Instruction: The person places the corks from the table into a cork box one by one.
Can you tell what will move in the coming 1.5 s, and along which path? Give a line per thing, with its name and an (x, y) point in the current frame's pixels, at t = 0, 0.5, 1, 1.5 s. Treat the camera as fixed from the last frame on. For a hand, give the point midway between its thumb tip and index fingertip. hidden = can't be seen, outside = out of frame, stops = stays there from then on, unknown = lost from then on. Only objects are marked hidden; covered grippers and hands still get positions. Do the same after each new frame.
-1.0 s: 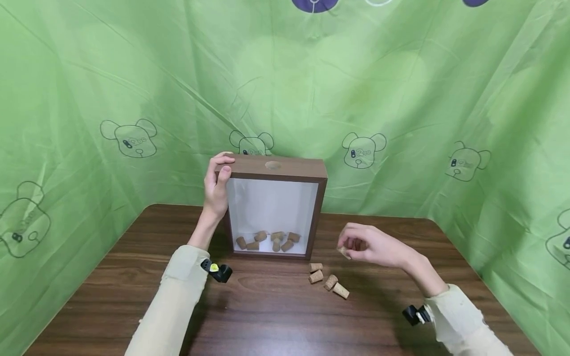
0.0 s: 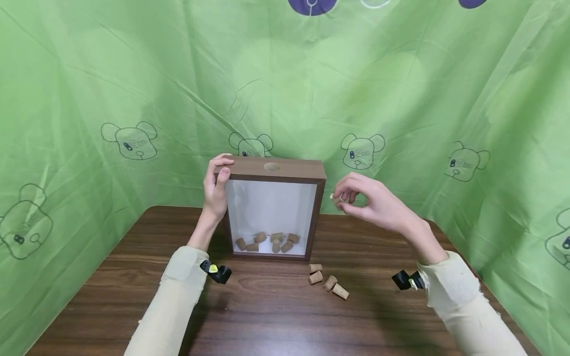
tan cork: (337, 202) (325, 177) (308, 160) (290, 149)
right hand: (338, 204) (326, 178) (309, 161) (289, 150)

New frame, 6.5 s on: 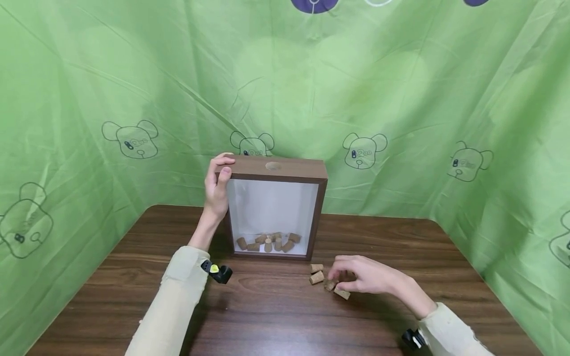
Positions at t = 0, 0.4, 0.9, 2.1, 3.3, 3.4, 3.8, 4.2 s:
tan cork: (342, 293) (342, 290) (344, 290) (336, 247) (315, 185) (311, 180) (294, 166) (278, 156)
right hand: (333, 288) (339, 292) (343, 291) (336, 249) (318, 186) (313, 181) (295, 168) (279, 155)

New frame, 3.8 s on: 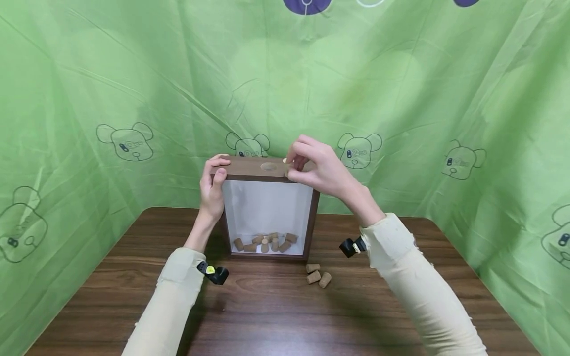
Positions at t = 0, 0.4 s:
tan cork: (288, 166) (272, 157)
right hand: (290, 168) (274, 155)

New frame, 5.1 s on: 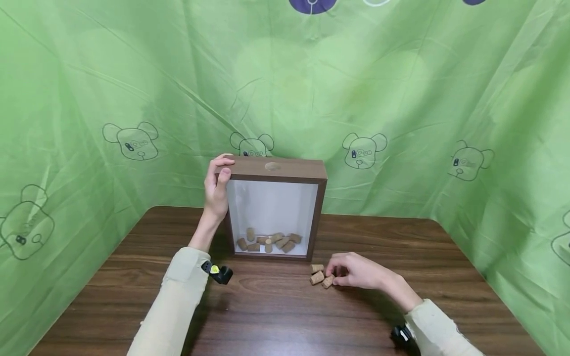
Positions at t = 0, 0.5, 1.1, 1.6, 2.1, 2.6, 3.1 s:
tan cork: (329, 281) (329, 268) (329, 237) (332, 213) (325, 188) (312, 165) (288, 158)
right hand: (330, 281) (332, 269) (333, 239) (338, 217) (333, 190) (316, 167) (294, 159)

